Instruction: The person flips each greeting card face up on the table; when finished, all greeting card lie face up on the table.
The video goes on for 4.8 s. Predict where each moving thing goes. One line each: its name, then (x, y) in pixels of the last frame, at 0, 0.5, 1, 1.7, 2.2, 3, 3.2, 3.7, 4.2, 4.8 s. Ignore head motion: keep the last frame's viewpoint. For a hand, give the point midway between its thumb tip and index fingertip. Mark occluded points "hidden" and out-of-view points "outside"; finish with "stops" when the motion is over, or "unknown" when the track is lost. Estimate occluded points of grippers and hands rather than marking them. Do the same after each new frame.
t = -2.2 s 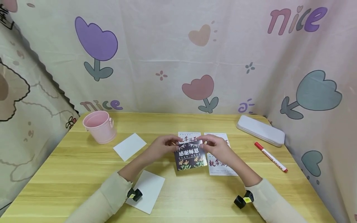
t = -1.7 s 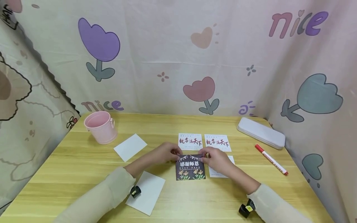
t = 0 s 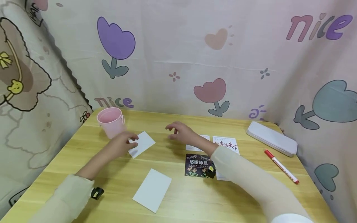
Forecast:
white card with red calligraphy: (141, 144) (139, 144) (139, 144) (140, 145) (140, 146) (141, 147) (145, 144) (168, 140) (188, 143) (191, 135)
left hand: (133, 143) (122, 147) (123, 147) (123, 146) (124, 147) (124, 143) (128, 139) (152, 132) (175, 130) (182, 135)
right hand: (162, 134) (142, 135) (140, 138) (140, 139) (141, 140) (144, 137) (147, 134) (174, 131) (199, 138) (202, 133)

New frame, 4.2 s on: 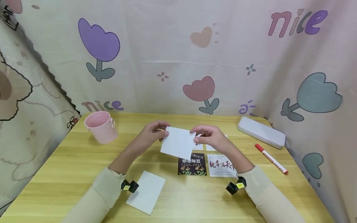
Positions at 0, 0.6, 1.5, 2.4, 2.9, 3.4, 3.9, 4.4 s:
white card with red calligraphy: (178, 142) (179, 135) (175, 130) (171, 142) (165, 142) (160, 141) (160, 141) (161, 138)
left hand: (165, 130) (172, 135) (164, 128) (159, 131) (152, 134) stops
right hand: (189, 137) (192, 132) (194, 126) (178, 131) (168, 133) (166, 134) (166, 135) (165, 129)

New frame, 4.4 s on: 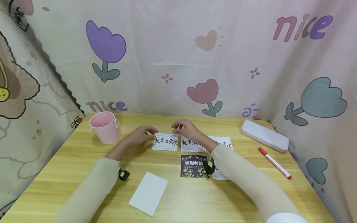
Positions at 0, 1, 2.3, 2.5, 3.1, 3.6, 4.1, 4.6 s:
white birthday greeting card: (148, 193) (149, 193) (155, 186) (158, 180) (178, 157) (181, 158) (189, 140) (191, 144)
left hand: (153, 135) (146, 178) (149, 171) (152, 164) (173, 141) (180, 142) (186, 142) (180, 137)
right hand: (168, 130) (159, 184) (162, 177) (165, 172) (187, 152) (192, 155) (203, 139) (203, 137)

